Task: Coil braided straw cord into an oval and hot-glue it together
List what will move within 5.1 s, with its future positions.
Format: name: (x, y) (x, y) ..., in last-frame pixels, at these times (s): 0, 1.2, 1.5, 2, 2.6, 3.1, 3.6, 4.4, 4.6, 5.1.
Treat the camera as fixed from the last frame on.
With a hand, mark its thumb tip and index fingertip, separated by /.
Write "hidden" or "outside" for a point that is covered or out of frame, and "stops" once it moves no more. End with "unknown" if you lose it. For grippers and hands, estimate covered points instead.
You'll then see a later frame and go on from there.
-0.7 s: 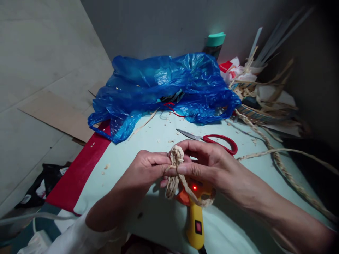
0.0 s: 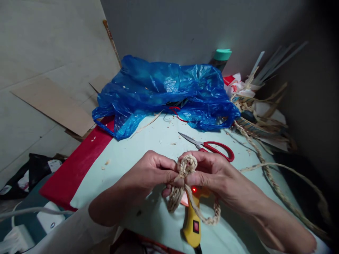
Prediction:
braided straw cord coil: (181, 179) (202, 153) (199, 155) (196, 147) (194, 145) (187, 152) (191, 153) (199, 154) (199, 157) (196, 153)
left hand: (194, 182)/(181, 190) (201, 159)/(206, 162) (195, 158)/(199, 163) (190, 154)/(195, 156) (188, 153)/(192, 152) (187, 156)/(190, 156) (189, 157)/(194, 154) (190, 159)/(193, 155) (192, 163)/(194, 160) (191, 160)/(195, 160)
right hand: (182, 180)/(186, 177) (208, 152)/(208, 147) (200, 152)/(203, 149) (209, 151)/(210, 128) (250, 125)/(241, 126) (232, 135)/(222, 140) (231, 131)/(222, 130) (220, 140)/(207, 148) (214, 143)/(207, 156) (215, 139)/(197, 138)

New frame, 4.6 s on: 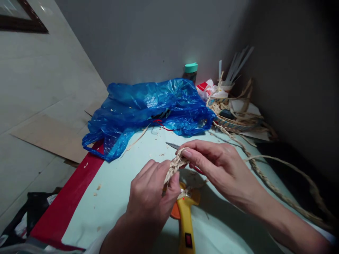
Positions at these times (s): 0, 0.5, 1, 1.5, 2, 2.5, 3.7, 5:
braided straw cord coil: (175, 165) (172, 162) (175, 171) (175, 168) (173, 172) (178, 161) (173, 154) (166, 166)
left hand: (171, 172)/(175, 169) (170, 170)/(175, 169) (173, 175)/(181, 174) (170, 174)/(178, 165) (170, 174)/(177, 179) (166, 171)/(173, 173) (169, 161)/(176, 157) (167, 162)/(163, 164)
right hand: (182, 150)/(180, 163) (182, 146)/(171, 148) (185, 174)/(170, 170) (184, 175)/(176, 172) (181, 174)/(177, 177) (178, 169)/(174, 139) (169, 168)/(164, 172) (174, 171)/(167, 174)

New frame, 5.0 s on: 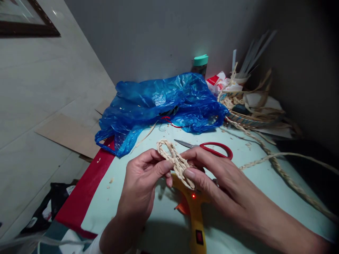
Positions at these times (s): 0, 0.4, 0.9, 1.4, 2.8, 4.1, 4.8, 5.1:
left hand: (177, 159)/(173, 161) (179, 158)/(174, 154) (177, 159)/(179, 182) (173, 161)/(177, 180) (183, 160)/(177, 163) (179, 157)/(177, 154) (177, 159)/(170, 147) (177, 160)/(172, 145)
right hand: (184, 168)/(177, 171) (186, 170)/(180, 181) (186, 170)/(182, 177) (185, 169)/(180, 177) (188, 170)/(190, 180) (181, 179)/(178, 165) (189, 174)/(177, 162) (190, 175)/(178, 169)

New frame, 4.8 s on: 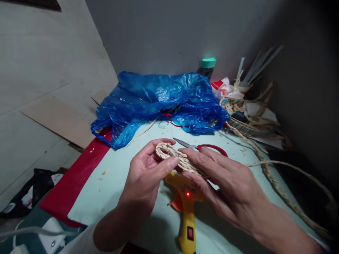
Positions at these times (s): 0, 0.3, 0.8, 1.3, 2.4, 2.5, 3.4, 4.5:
braided straw cord coil: (177, 158) (176, 161) (182, 163) (179, 171) (173, 168) (175, 168) (171, 172) (171, 172)
left hand: (180, 156)/(173, 144) (181, 157)/(176, 142) (190, 171)/(189, 151) (175, 171)/(184, 166) (172, 172)/(177, 147) (173, 175)/(171, 135) (178, 176)/(171, 170) (165, 156)/(173, 160)
right hand: (190, 172)/(180, 159) (192, 172)/(180, 166) (198, 173)/(188, 169) (188, 177)/(182, 182) (185, 175)/(180, 176) (186, 174)/(181, 174) (182, 181)/(182, 186) (179, 176)/(181, 185)

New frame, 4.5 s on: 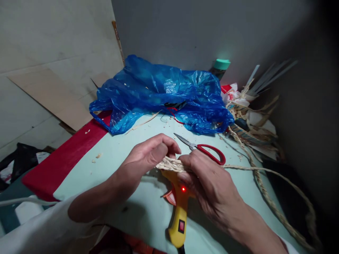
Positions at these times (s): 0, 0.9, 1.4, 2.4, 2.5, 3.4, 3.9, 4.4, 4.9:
braided straw cord coil: (174, 164) (177, 169) (178, 154) (188, 145) (189, 146) (174, 143) (177, 147) (180, 150) (177, 148)
left hand: (173, 146)/(178, 153) (168, 170)/(180, 175) (175, 148)/(173, 146) (168, 134)/(176, 133) (184, 147)/(188, 151) (178, 137)/(188, 142) (186, 140)/(187, 143) (181, 149)/(185, 141) (183, 160)/(181, 140)
right hand: (182, 169)/(182, 178) (185, 172)/(180, 179) (189, 164)/(186, 167) (195, 156)/(192, 158) (195, 157)/(190, 155) (200, 154)/(194, 155) (186, 168)/(185, 158) (198, 163)/(192, 153) (198, 161)/(191, 149)

